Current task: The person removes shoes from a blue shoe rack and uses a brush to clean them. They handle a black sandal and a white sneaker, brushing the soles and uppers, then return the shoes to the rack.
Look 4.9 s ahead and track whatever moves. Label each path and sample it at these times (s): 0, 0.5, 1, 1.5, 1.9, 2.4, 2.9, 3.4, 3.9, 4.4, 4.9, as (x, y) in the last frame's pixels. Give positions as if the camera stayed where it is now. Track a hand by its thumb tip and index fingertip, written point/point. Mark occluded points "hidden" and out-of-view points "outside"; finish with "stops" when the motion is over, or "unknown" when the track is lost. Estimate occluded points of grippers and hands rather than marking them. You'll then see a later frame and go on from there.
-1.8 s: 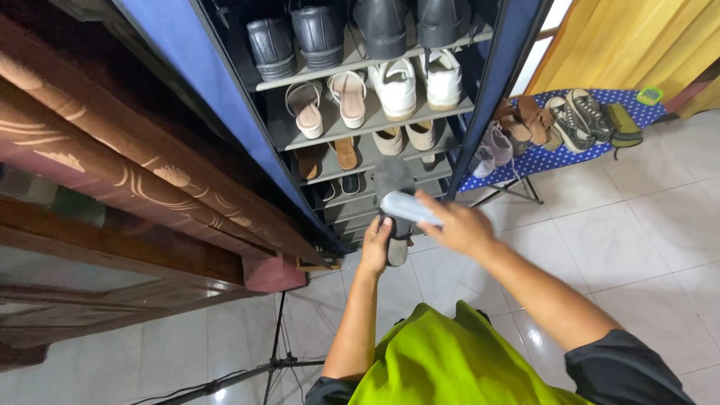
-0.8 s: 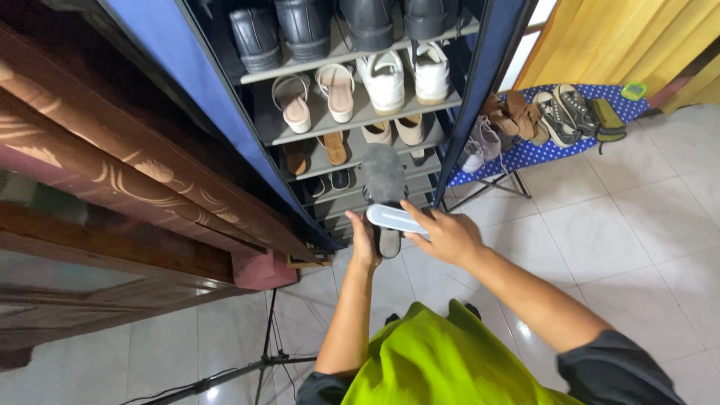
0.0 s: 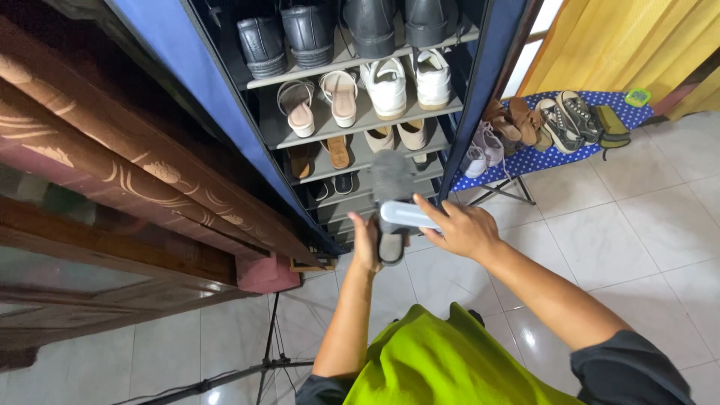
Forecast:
black heeled sandal: (393, 199) (367, 189) (361, 175) (335, 178) (317, 164) (350, 170) (340, 169) (348, 173) (362, 178) (326, 176) (320, 185)
pale blue shoe brush: (412, 216) (427, 195) (400, 217) (411, 203) (385, 210) (392, 190) (403, 207) (389, 210) (389, 221) (384, 216) (392, 203)
left hand: (348, 211)/(396, 206) (339, 202)/(374, 189) (346, 194)/(368, 186) (332, 198)/(353, 190) (330, 186)/(349, 179) (349, 194)/(362, 190) (345, 192)/(360, 183) (358, 185)/(366, 178) (353, 182)/(371, 180) (328, 192)/(344, 173) (340, 197)/(325, 191)
right hand: (425, 226)/(416, 193) (432, 221)/(436, 186) (414, 234)/(416, 197) (411, 226)/(414, 189) (394, 231)/(398, 193) (396, 216)/(404, 177) (409, 225)/(413, 189) (401, 228)/(399, 195) (407, 233)/(401, 204) (397, 236)/(394, 203) (404, 222)/(402, 186)

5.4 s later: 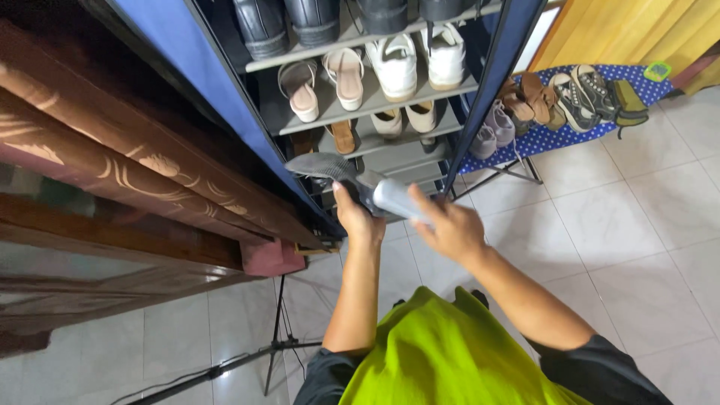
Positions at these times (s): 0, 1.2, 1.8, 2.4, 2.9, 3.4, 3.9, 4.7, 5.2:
black heeled sandal: (338, 178) (396, 187) (397, 214) (397, 207) (406, 219) (411, 222) (411, 223) (409, 218) (391, 214)
pale blue shoe brush: (403, 201) (449, 165) (389, 186) (414, 181) (440, 153) (430, 161) (441, 165) (461, 167) (423, 217)
left hand: (333, 185)/(348, 172) (388, 205)/(405, 191) (371, 201)/(406, 193) (357, 197)/(415, 206) (369, 207)/(420, 219) (380, 209)/(426, 221) (376, 211)/(426, 224) (373, 204)/(423, 219) (365, 205)/(395, 197)
right hand: (413, 221)/(411, 186) (435, 197)/(443, 171) (400, 207)/(406, 185) (426, 214)/(419, 179) (442, 190)/(442, 154) (438, 199)/(435, 165) (446, 203)/(447, 166) (467, 196)/(469, 162) (412, 238)/(423, 235)

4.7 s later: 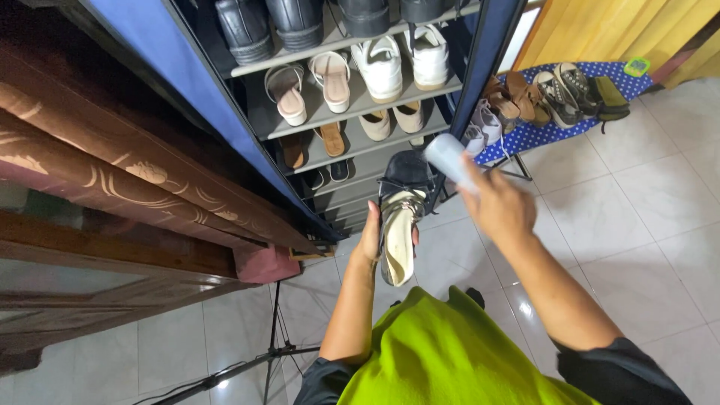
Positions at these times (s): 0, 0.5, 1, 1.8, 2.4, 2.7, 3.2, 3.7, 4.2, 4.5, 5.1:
black heeled sandal: (402, 214) (385, 211) (405, 205) (397, 178) hidden hidden hidden (393, 153) stops
pale blue shoe brush: (451, 161) (415, 213) (431, 209) (414, 181) (411, 181) (410, 180) (481, 197) (510, 168) (514, 154) (512, 147) (528, 137)
white sneaker: (474, 139) (474, 139) (474, 139) (474, 139) (474, 139) (474, 139) (474, 139) (474, 139) (474, 139) (464, 126) (495, 121)
left hand: (365, 202)/(416, 214) (358, 203)/(387, 195) (389, 203)/(400, 209) (395, 190)/(398, 183) (379, 168)/(385, 166) (380, 170)/(384, 172) (433, 183)/(434, 186) (477, 167)/(471, 163) (485, 160)/(469, 151) (484, 163)/(469, 154) (490, 152)/(480, 156)
right hand: (458, 189)/(459, 155) (406, 234)/(417, 231) (424, 223)/(422, 221) (403, 187)/(405, 185) (392, 171)/(396, 169) (402, 186)/(409, 185) (475, 204)/(472, 204) (500, 177)/(502, 177) (506, 162)/(505, 161) (506, 157)/(503, 157) (523, 144)/(518, 150)

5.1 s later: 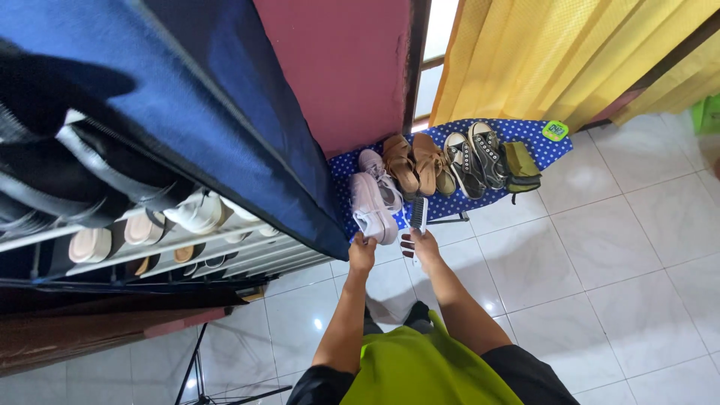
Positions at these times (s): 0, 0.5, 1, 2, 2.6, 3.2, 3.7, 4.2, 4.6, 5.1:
pale blue shoe brush: (419, 218) (414, 262) (344, 326) (281, 312) (246, 317) (253, 343) (222, 388) (216, 375) (268, 354) (241, 365)
white sneaker: (372, 209) (375, 265) (283, 338) (253, 315) (211, 326) (239, 317) (210, 317) (197, 305) (165, 399) outside
left hand: (374, 236)/(367, 236) (360, 286)/(365, 274) (291, 303)/(318, 301) (264, 278)/(293, 282) (242, 283)/(277, 265) (253, 281)/(285, 271) (227, 272)/(261, 260) (219, 267)/(250, 251) (207, 340)/(260, 284) (232, 367)/(225, 290)
right hand: (411, 227)/(409, 229) (398, 268)/(393, 264) (323, 342)/(329, 327) (275, 339)/(297, 333) (251, 340)/(275, 324) (260, 364)/(277, 344) outside/(243, 388) (216, 400)/(240, 383) (263, 377)/(287, 365) (238, 391)/(265, 380)

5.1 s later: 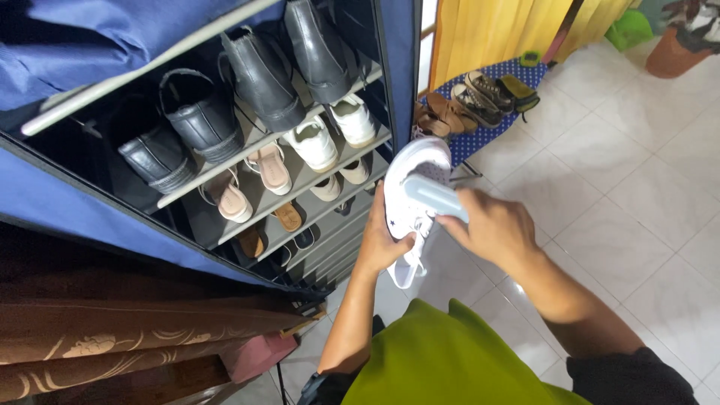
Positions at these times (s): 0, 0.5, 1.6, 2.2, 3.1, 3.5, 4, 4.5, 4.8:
pale blue shoe brush: (435, 198) (436, 198) (464, 156) (448, 147) (413, 191) (415, 231) (404, 293) hidden hidden
white sneaker: (412, 206) (419, 206) (408, 204) (422, 239) (349, 193) (363, 194) (379, 196) (377, 204) (364, 203)
left hand: (412, 236)/(379, 182) (422, 238)/(380, 183) (414, 234)/(373, 189) (391, 248)/(415, 212) (320, 201)/(348, 176) (339, 189)/(366, 172) (359, 212)/(379, 191) (354, 213)/(380, 192) (342, 212)/(366, 189)
right hand: (441, 219)/(460, 196) (441, 218)/(467, 196) (462, 177)/(482, 163) (454, 196)/(441, 154) (420, 213)/(426, 187) (436, 229)/(416, 207) (420, 255)/(414, 257) (447, 217)/(418, 212) (458, 201)/(430, 196)

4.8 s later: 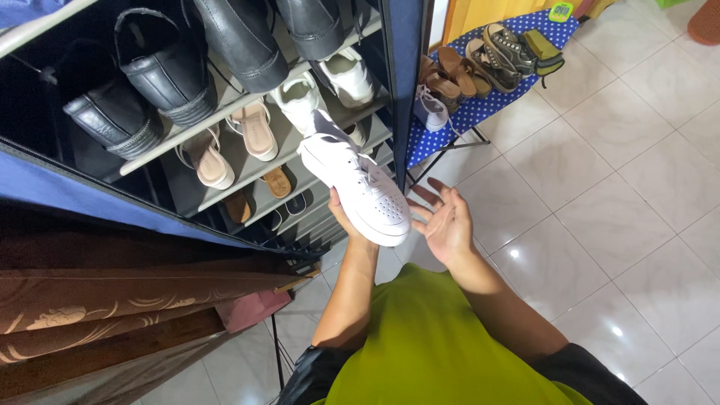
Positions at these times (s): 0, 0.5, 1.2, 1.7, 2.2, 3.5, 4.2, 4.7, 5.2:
pale blue shoe brush: hidden hidden (399, 233) (399, 233) (394, 243) (396, 249) (393, 245) (420, 239) (478, 245)
white sneaker: (354, 182) (354, 197) (366, 235) (370, 256) (370, 259) (370, 257) (369, 277) (369, 300) (372, 242)
left hand: (330, 190)/(357, 166) (332, 209)/(356, 181) (349, 238)/(371, 216) (355, 260)/(375, 243) (358, 261)/(373, 247) (358, 260)/(370, 247) (355, 281)/(373, 266) (346, 301)/(372, 277) (351, 238)/(365, 215)
right hand: (455, 189)/(426, 179) (478, 167)/(450, 161) (438, 184)/(421, 185) (408, 215)/(406, 215) (392, 238)/(399, 230) (399, 249)/(400, 245) (398, 249)/(401, 234) (437, 201)/(431, 186) (462, 186)/(436, 168)

